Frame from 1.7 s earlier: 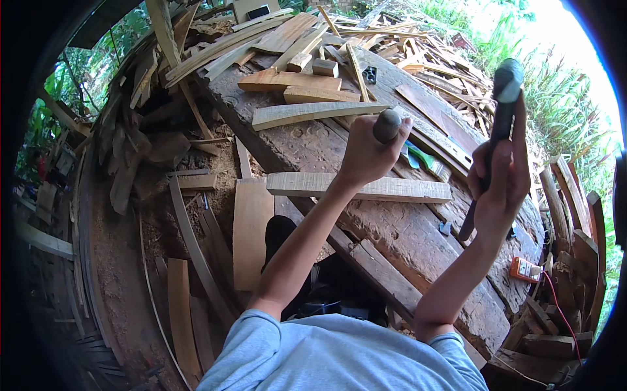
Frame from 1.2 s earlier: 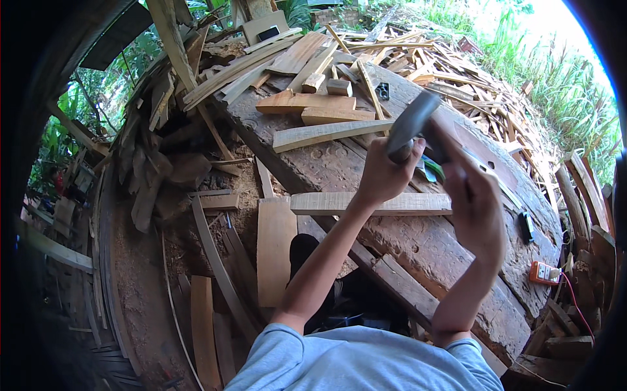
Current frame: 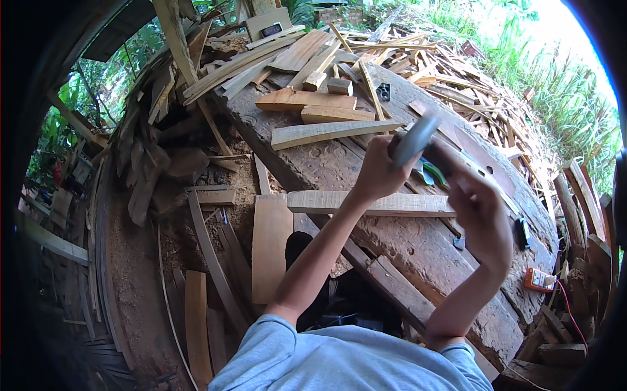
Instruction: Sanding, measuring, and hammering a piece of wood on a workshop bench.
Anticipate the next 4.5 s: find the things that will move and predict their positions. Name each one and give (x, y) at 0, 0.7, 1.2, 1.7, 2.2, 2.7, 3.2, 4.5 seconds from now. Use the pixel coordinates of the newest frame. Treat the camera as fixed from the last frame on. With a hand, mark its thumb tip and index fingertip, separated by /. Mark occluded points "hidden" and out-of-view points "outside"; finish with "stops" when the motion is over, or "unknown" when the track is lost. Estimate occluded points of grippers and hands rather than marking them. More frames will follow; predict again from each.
black-handled hammer: (443, 159) (458, 145) (407, 147) (374, 139) (338, 154) (323, 157) (334, 126) (355, 92)
wooden-handled chisel: (398, 154) (399, 150) (384, 174) (397, 163) (394, 149) (399, 162) (394, 161) (408, 162)
left hand: (421, 145)/(407, 165) (422, 145)/(414, 155) (397, 190)/(394, 155) (372, 160)/(371, 156) (344, 159)/(341, 168) (328, 161)/(331, 171) (339, 135)/(325, 142) (357, 110)/(345, 103)
right hand: (450, 177)/(445, 138) (469, 147)/(439, 144) (411, 144)/(402, 149) (396, 95)/(393, 109) (373, 126)/(383, 147) (374, 151)/(390, 170) (370, 151)/(386, 167) (384, 149)/(395, 164)

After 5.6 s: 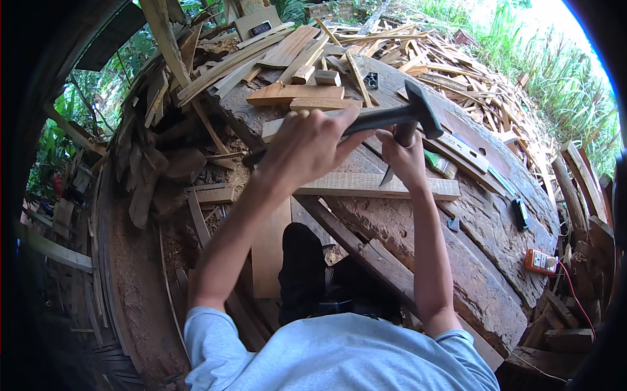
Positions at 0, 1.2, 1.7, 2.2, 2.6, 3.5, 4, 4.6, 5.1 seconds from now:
black-handled hammer: (358, 121) (334, 92) (358, 117) (354, 99) (343, 118) (334, 78) (337, 113) (331, 107) (326, 142)
wooden-handled chisel: (400, 147) (409, 143) (414, 148) (407, 142) (390, 146) (388, 142) (398, 147) (392, 143) (394, 134)
left hand: (368, 126)/(350, 120) (343, 104)/(324, 103) (373, 124)/(345, 132) (356, 115)/(336, 128) (349, 113)/(324, 130) (340, 94)/(330, 126) (341, 121)/(313, 126) (341, 121)/(320, 120) (340, 142)/(322, 150)
right hand: (379, 130)/(383, 140) (385, 129)/(394, 142) (389, 130)/(397, 142) (382, 132)/(388, 146) (366, 134)/(380, 150) (366, 137)/(379, 151) (369, 141)/(381, 151) (367, 133)/(376, 146) (370, 137)/(382, 146)

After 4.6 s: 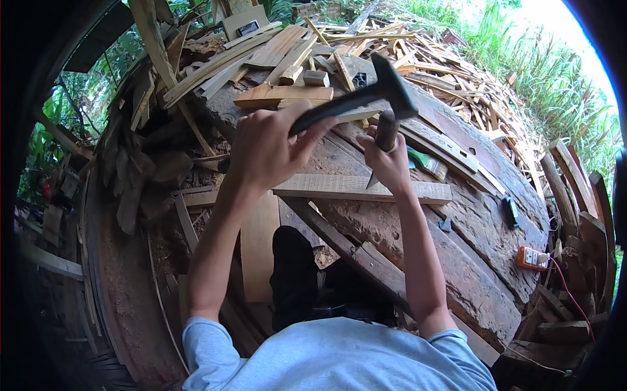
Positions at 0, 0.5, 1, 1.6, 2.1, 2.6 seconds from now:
black-handled hammer: (323, 110) (316, 145) (312, 160) stops
wooden-handled chisel: (383, 145) (385, 135) (388, 153) (390, 156) stops
left hand: (334, 125)/(312, 123) (330, 144)/(312, 153) (316, 235)/(317, 230) (310, 308)/(312, 305) (306, 255)/(309, 254) (311, 284)/(308, 286)
right hand: (359, 136)/(367, 148) (362, 140)/(373, 148) (378, 164)/(388, 135) (418, 240)/(424, 235) (417, 260)/(426, 268) (415, 258)/(421, 265)

